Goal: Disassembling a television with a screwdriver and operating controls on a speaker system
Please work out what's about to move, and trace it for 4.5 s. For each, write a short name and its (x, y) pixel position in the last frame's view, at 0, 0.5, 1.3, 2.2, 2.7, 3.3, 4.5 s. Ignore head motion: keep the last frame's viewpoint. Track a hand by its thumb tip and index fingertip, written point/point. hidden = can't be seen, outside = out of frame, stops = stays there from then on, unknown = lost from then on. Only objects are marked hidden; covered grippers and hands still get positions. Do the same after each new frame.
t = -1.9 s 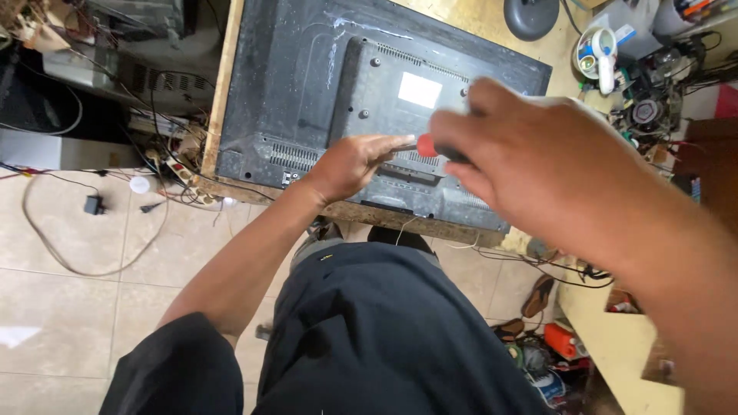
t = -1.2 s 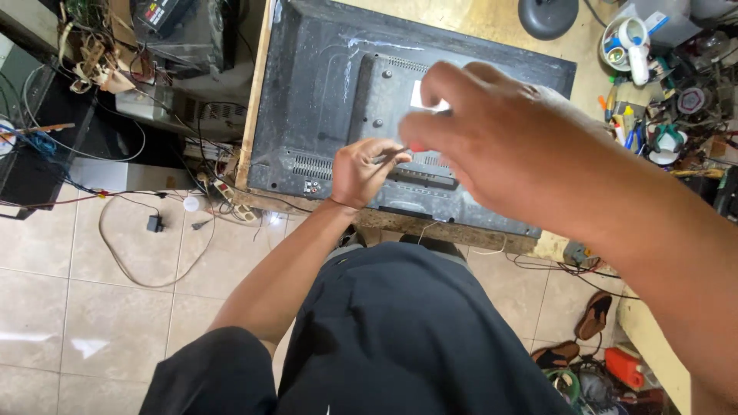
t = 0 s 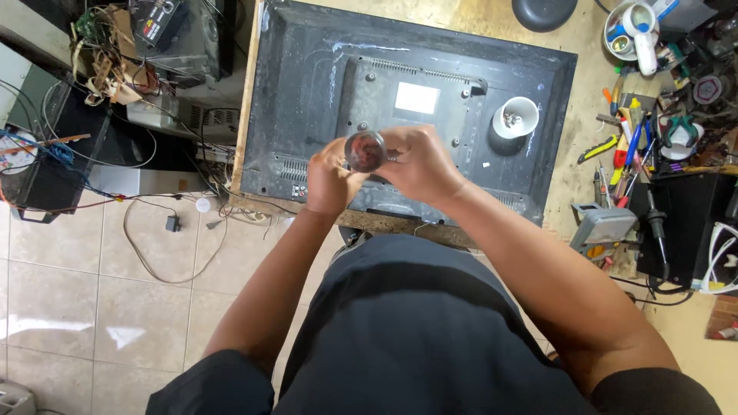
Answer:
long screwdriver with red and black handle: (361, 157) (369, 150) (378, 160) outside (632, 62) (594, 84) (609, 93)
left hand: (373, 161)/(365, 156) (359, 163)/(361, 155) (369, 168)/(365, 157) (443, 149)/(446, 140) (511, 120)/(523, 107) (350, 211)/(331, 175) (286, 201)/(302, 155)
right hand: (359, 159)/(373, 164) (351, 162)/(359, 152) (368, 157)/(385, 175) outside (619, 64)/(615, 47) (584, 92)/(594, 73) (492, 236)/(489, 184)

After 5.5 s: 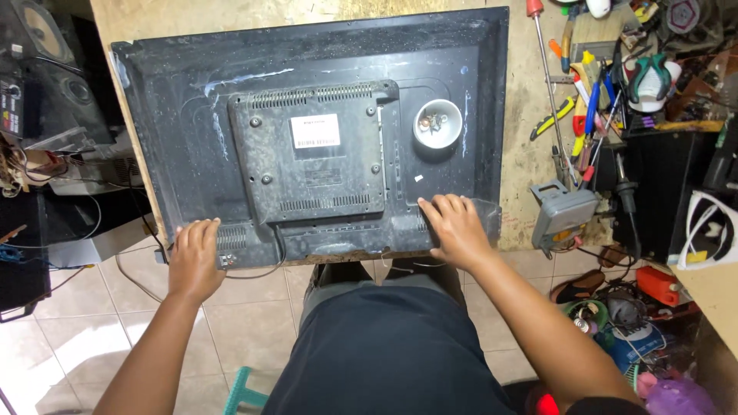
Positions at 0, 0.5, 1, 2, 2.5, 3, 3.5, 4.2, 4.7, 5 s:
long screwdriver with red and black handle: (545, 62) (545, 62) (545, 62) (545, 62) (545, 62) (545, 62) (545, 62) (545, 62) (545, 47) (556, 43)
black flat-screen television: (321, 150) (320, 158) (328, 161) (321, 170) (330, 159) (328, 158) (335, 148) (324, 148) stops
left hand: (218, 265)/(216, 223) (217, 269)/(217, 223) (212, 270)/(214, 226) (218, 275)/(216, 224) (381, 118)/(367, 74) (382, 105)/(373, 75) (375, 95)/(371, 80) (388, 150)/(380, 119) (333, 159)/(326, 142) (244, 218)/(242, 203)
right hand: (435, 254)/(423, 203) (435, 254)/(422, 203) (436, 255)/(424, 203) (436, 252)/(423, 203) (438, 252)/(425, 203) (436, 251)/(423, 204) (435, 249)/(424, 204) (538, 59)/(555, 40) (539, 49)/(554, 35) (556, 50)/(553, 52)

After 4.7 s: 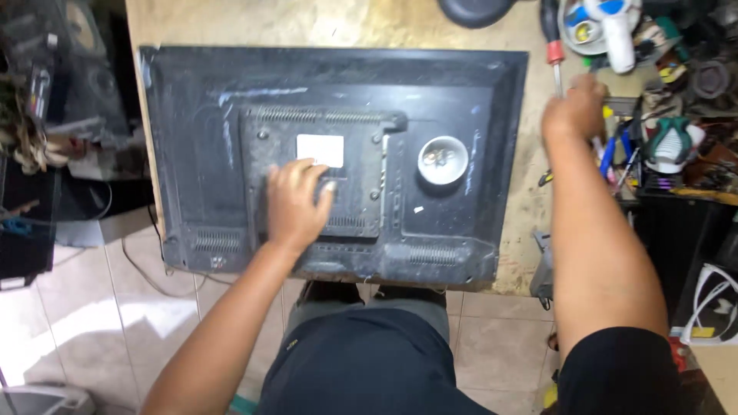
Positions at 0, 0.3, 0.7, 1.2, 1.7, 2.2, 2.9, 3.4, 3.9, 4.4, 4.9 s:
long screwdriver with red and black handle: (560, 98) (571, 95) (684, 148) (438, 244) (392, 165) (389, 164) (375, 170) (372, 189) (394, 185) (391, 170) (385, 172)
left hand: (328, 186)/(324, 168) (234, 231)/(234, 217) (293, 230)/(293, 238) (371, 208)/(380, 188) (383, 166)/(392, 160) (384, 165)/(388, 163) (392, 174)/(404, 144) (391, 176)/(394, 158) (412, 174)/(384, 167) (395, 160)/(411, 155) (404, 168)/(400, 147)
right hand: (554, 100)/(571, 88) (572, 103)/(568, 104) (666, 158)/(669, 155) (409, 256)/(403, 243) (355, 188)/(356, 183) (359, 182)/(360, 178) (391, 221)/(367, 222) (296, 194)/(395, 249) (356, 198)/(416, 171) (353, 163)/(425, 175) (350, 198)/(397, 190)

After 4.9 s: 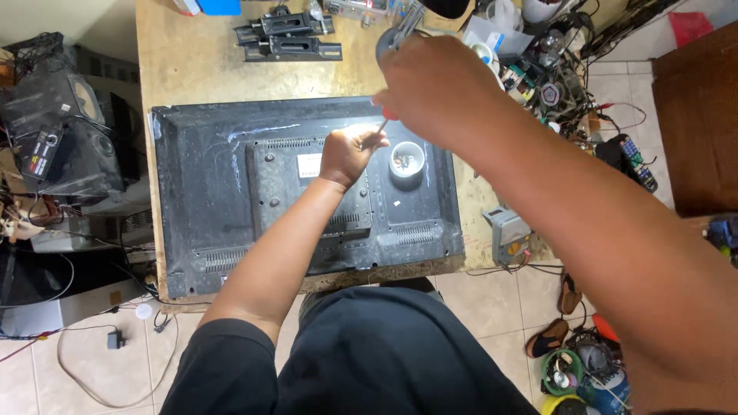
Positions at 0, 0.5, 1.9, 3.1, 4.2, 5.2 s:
long screwdriver with red and black handle: (387, 118) (386, 115) (387, 121) (394, 115) (401, 123) (574, 77)
left hand: (388, 143)/(381, 133) (384, 136)/(385, 138) (383, 146)/(388, 134) (391, 145)/(374, 145) (379, 137)/(373, 144) (365, 162)/(360, 152)
right hand: (384, 101)/(408, 95) (376, 95)/(417, 63) (439, 107)/(395, 124) (419, 120)/(399, 94) (373, 128)/(393, 128) (556, 87)/(550, 84)

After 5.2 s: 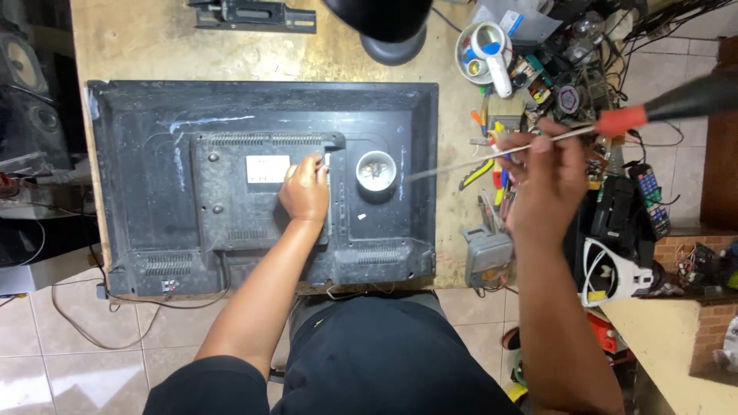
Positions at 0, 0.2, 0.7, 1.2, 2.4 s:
long screwdriver with red and black handle: (565, 135) (550, 112) (453, 118) (466, 121) (457, 141)
left hand: (327, 169)/(319, 160) (324, 168)/(316, 160) (363, 177)/(366, 164) (308, 248)/(307, 236) (166, 315)/(152, 266)
right hand: (543, 137)/(539, 128) (539, 112)/(536, 107) (447, 121)/(444, 117) (462, 125)/(468, 114) (376, 268)/(386, 213)

